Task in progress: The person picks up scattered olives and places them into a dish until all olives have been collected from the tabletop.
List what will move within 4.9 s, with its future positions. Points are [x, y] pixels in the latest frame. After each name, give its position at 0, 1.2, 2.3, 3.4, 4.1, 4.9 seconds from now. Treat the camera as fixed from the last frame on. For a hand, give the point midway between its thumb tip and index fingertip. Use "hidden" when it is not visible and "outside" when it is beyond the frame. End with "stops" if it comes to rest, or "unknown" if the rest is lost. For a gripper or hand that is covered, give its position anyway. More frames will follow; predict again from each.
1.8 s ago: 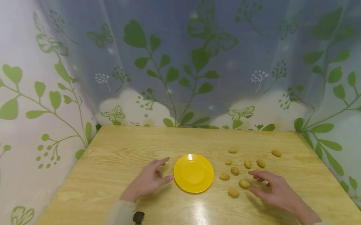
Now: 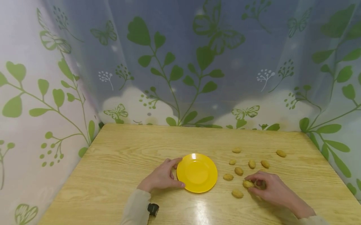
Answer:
yellow-green olive: [248, 184] [238, 181] [218, 175] [201, 178] stops
right hand: [244, 181] [234, 178] [216, 174] [198, 177] [199, 178] [211, 176]

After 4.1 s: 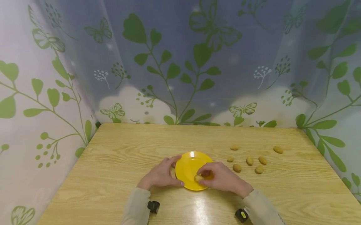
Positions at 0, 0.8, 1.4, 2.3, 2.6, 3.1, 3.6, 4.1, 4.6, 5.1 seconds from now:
yellow-green olive: [259, 169] [259, 169] [259, 169] [259, 169] [259, 169] [259, 170] [259, 170] [259, 170] [255, 171] [250, 172]
right hand: [197, 176] [209, 174] [225, 174] [249, 171] [254, 168] [256, 166] [254, 167] [254, 168] [250, 168] [245, 168]

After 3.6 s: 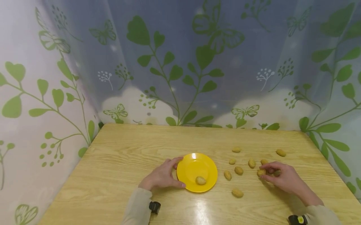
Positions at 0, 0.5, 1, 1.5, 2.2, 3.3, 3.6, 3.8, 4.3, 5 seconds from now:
yellow-green olive: [261, 173] [262, 173] [258, 174] [252, 174] [237, 173] [213, 172] [208, 174] stops
right hand: [256, 169] [256, 170] [252, 170] [247, 171] [234, 171] [210, 170] [206, 171] [205, 172] [204, 173] [212, 172]

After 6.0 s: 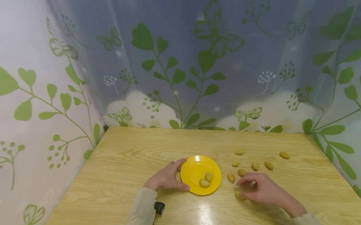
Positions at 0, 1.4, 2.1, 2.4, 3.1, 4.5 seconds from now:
yellow-green olive: [240, 195] [239, 195] [240, 190] [238, 187] [231, 177] [210, 169]
right hand: [236, 186] [235, 192] [236, 186] [235, 183] [228, 174] [208, 166]

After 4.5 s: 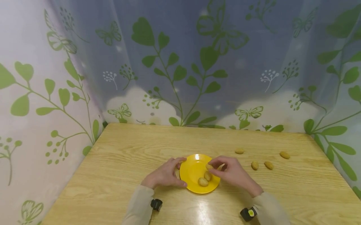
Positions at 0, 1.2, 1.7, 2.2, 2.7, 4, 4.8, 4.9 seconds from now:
yellow-green olive: [209, 167] [198, 173] [198, 174] stops
right hand: [208, 165] [196, 170] [196, 171] [197, 171] [197, 171] [219, 163] [238, 164] [239, 165]

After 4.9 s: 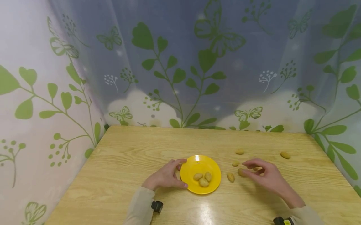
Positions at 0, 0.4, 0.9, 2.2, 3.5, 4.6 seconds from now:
yellow-brown olive: [241, 173] [241, 173] [242, 172] [242, 173] [237, 170] [214, 166]
right hand: [239, 165] [241, 168] [240, 170] [239, 170] [235, 167] [213, 164]

